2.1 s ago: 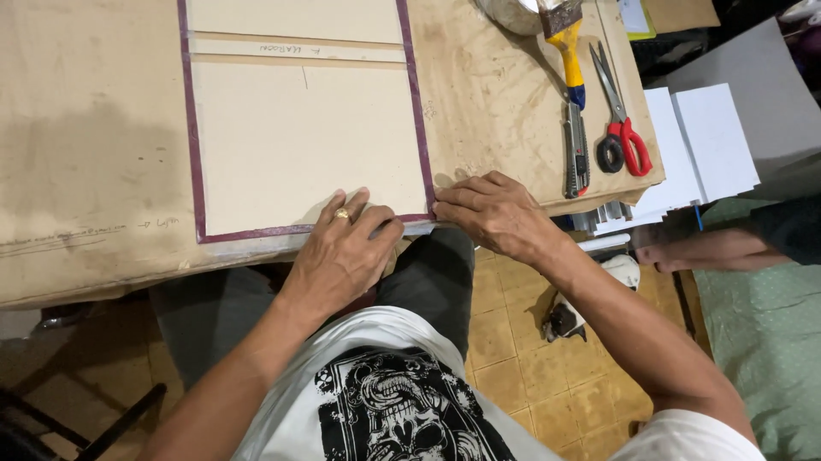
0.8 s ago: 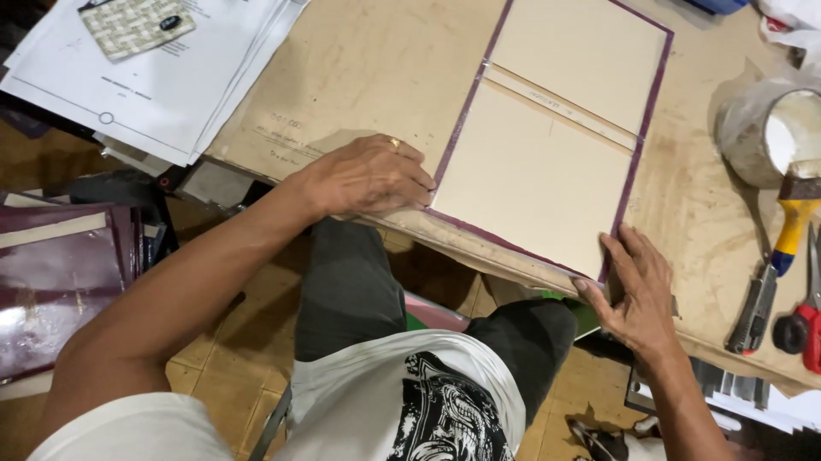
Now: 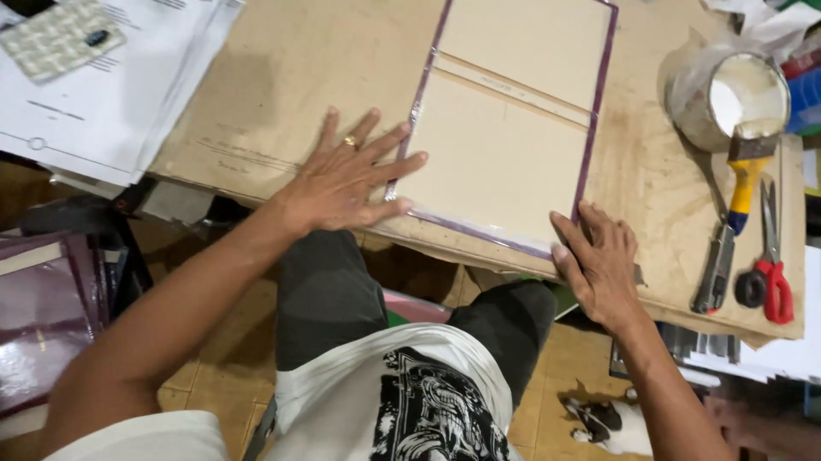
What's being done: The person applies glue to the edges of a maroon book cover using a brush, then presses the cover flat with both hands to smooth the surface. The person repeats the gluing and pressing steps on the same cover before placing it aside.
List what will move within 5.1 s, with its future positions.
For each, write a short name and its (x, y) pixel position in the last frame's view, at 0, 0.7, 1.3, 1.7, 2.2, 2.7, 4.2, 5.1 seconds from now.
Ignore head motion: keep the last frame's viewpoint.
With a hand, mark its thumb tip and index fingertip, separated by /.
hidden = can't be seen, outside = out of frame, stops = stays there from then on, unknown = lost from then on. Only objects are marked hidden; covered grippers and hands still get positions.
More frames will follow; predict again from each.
maroon-edged book cover: (513, 92) (513, 86) (514, 87) (511, 87) (507, 86) (506, 82) (509, 84) (504, 107)
left hand: (408, 210)/(425, 163) (485, 215)/(487, 163) (483, 190)/(486, 150) (425, 214)/(434, 153) (413, 212)/(431, 140) (458, 225)/(461, 140) (446, 190)/(456, 147) (375, 163)/(364, 118)
right hand: (554, 256)/(553, 219) (497, 241)/(495, 189) (502, 208)/(490, 180) (484, 221)/(482, 181) (448, 203)/(456, 160) (454, 186)/(459, 142) (552, 216)/(551, 185) (552, 216)/(540, 219)

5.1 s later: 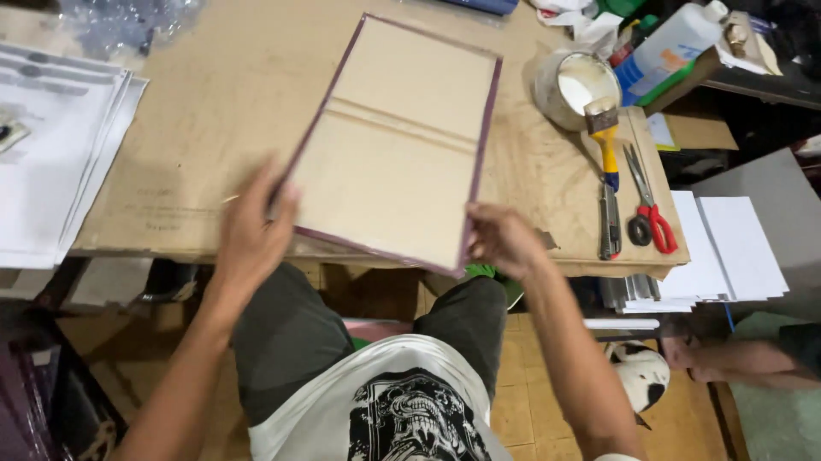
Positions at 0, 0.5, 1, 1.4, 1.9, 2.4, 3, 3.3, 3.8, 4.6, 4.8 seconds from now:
maroon-edged book cover: (400, 128) (317, 198) (362, 161) (398, 145) (376, 154) (364, 151) (355, 145) (392, 137) (397, 130) stops
grey utility knife: (609, 220) (609, 220) (609, 220) (600, 230) (499, 111) (536, 31) (525, 37) (515, 42) stops
left hand: (297, 195)/(280, 159) (125, 232)/(136, 224) (359, 47)/(331, 52) (387, 231)/(390, 194) (313, 321)/(359, 270) (305, 313)/(308, 273) (273, 226)/(245, 195) (305, 195)/(290, 165) (304, 190)/(308, 158) (316, 224)/(319, 184) (329, 235)/(313, 182)
right hand: (470, 211)/(462, 216) (469, 233)/(434, 251) (579, 224)/(578, 217) (595, 238)/(601, 242) (504, 122)/(505, 124) (532, 45)/(551, 22) (484, 219)/(472, 209) (503, 212)/(496, 201) (508, 205)/(499, 196) (479, 203)/(489, 180) (480, 203)/(488, 180)

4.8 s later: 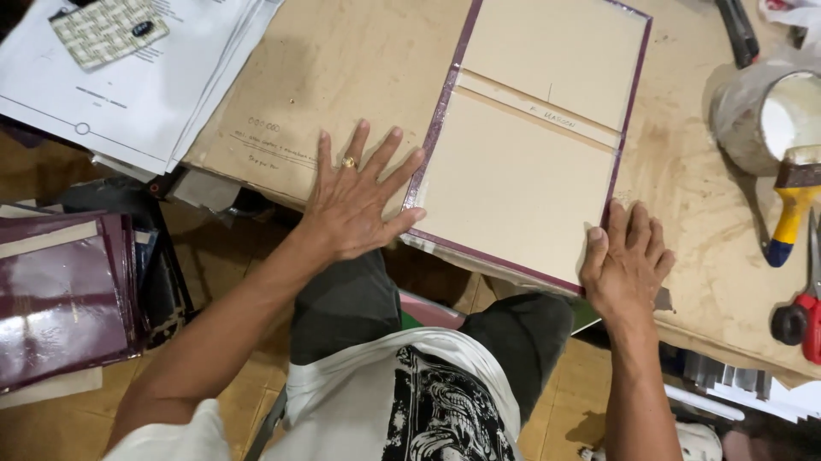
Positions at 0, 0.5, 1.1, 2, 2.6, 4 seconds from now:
maroon-edged book cover: (539, 110) (535, 111) (554, 113) (535, 110) (532, 104) (466, 123)
left hand: (419, 214)/(420, 150) (423, 289)/(405, 210) (417, 258)/(409, 208) (459, 306)/(461, 253) (407, 258)/(402, 216) (560, 361)/(570, 331)
right hand: (600, 229)/(616, 201) (569, 293)/(596, 262) (587, 288)/(594, 252) (550, 283)/(577, 248) (537, 287)/(578, 245) (589, 138)/(602, 113)

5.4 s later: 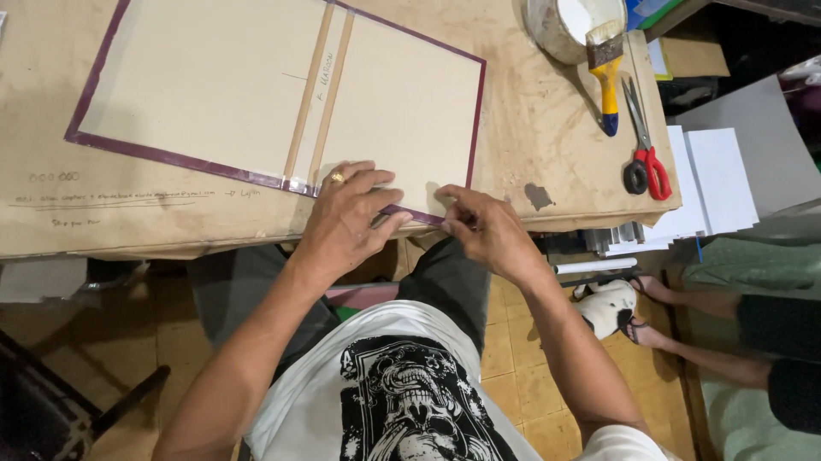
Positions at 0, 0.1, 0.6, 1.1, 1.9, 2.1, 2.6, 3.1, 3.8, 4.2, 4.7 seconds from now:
left hand: (401, 218)/(397, 199) (401, 217)/(398, 199) (416, 220)/(415, 203) (418, 222)/(421, 218) (404, 197)/(404, 159) (404, 192)/(404, 155) (416, 196)/(406, 146) (426, 197)/(410, 131) (416, 203)/(397, 129) (380, 177)/(376, 128) (350, 174)/(352, 124)
right hand: (448, 227)/(440, 190) (451, 222)/(446, 187) (460, 237)/(436, 211) (453, 229)/(451, 219) (455, 217)/(457, 221) (455, 213)/(457, 219) (466, 196)/(468, 184) (452, 201)/(435, 165) (428, 205)/(427, 157) (404, 207)/(417, 143) (418, 181)/(415, 143)

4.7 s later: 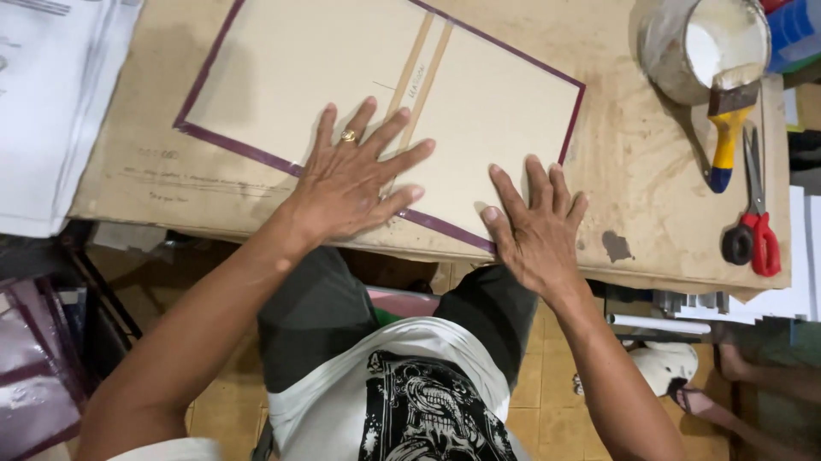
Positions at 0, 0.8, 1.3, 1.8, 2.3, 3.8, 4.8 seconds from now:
maroon-edged book cover: (413, 97) (403, 96) (399, 94) (393, 93) (473, 71) stops
yellow-handled glue brush: (729, 127) (729, 127) (729, 127) (729, 127) (729, 127) (620, 197) (515, 290)
left hand: (420, 191)/(431, 138) (413, 185)/(425, 136) (476, 252)/(455, 176) (435, 272)/(379, 218) (400, 138)/(371, 91) (382, 171)/(362, 99) (373, 176)/(383, 91)
right hand: (488, 208)/(492, 166) (520, 251)/(517, 195) (495, 247)/(506, 190) (552, 77)/(553, 58) (562, 241)/(557, 221) (620, 195)/(616, 193) (494, 297)/(494, 279)

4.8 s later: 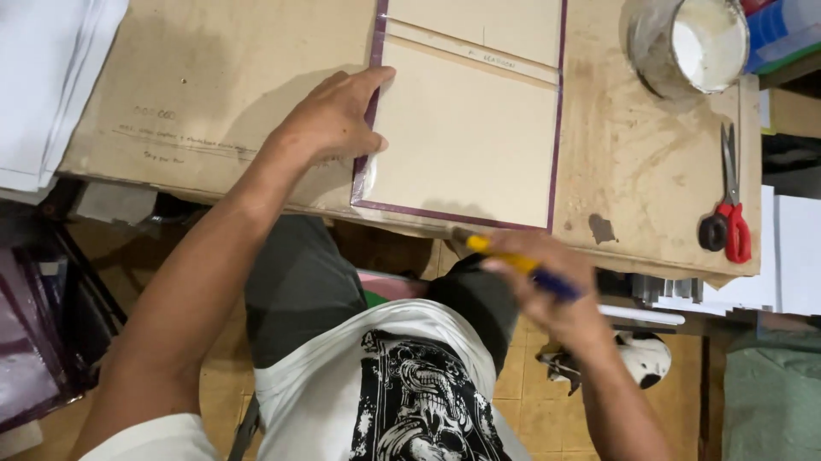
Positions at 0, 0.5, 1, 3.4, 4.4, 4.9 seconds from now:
yellow-handled glue brush: (511, 260) (500, 266) (512, 267) (692, 190) (600, 265) (583, 301)
left hand: (373, 150)/(386, 68) (376, 147)/(390, 72) (374, 148)/(388, 73) (591, 64)/(563, 52) (371, 208)/(385, 177) (376, 210)/(384, 176)
right hand: (489, 270)/(489, 253) (468, 287)/(462, 271) (487, 287)/(470, 294) (675, 201)/(668, 199) (563, 258)/(574, 251) (539, 312)/(536, 325)

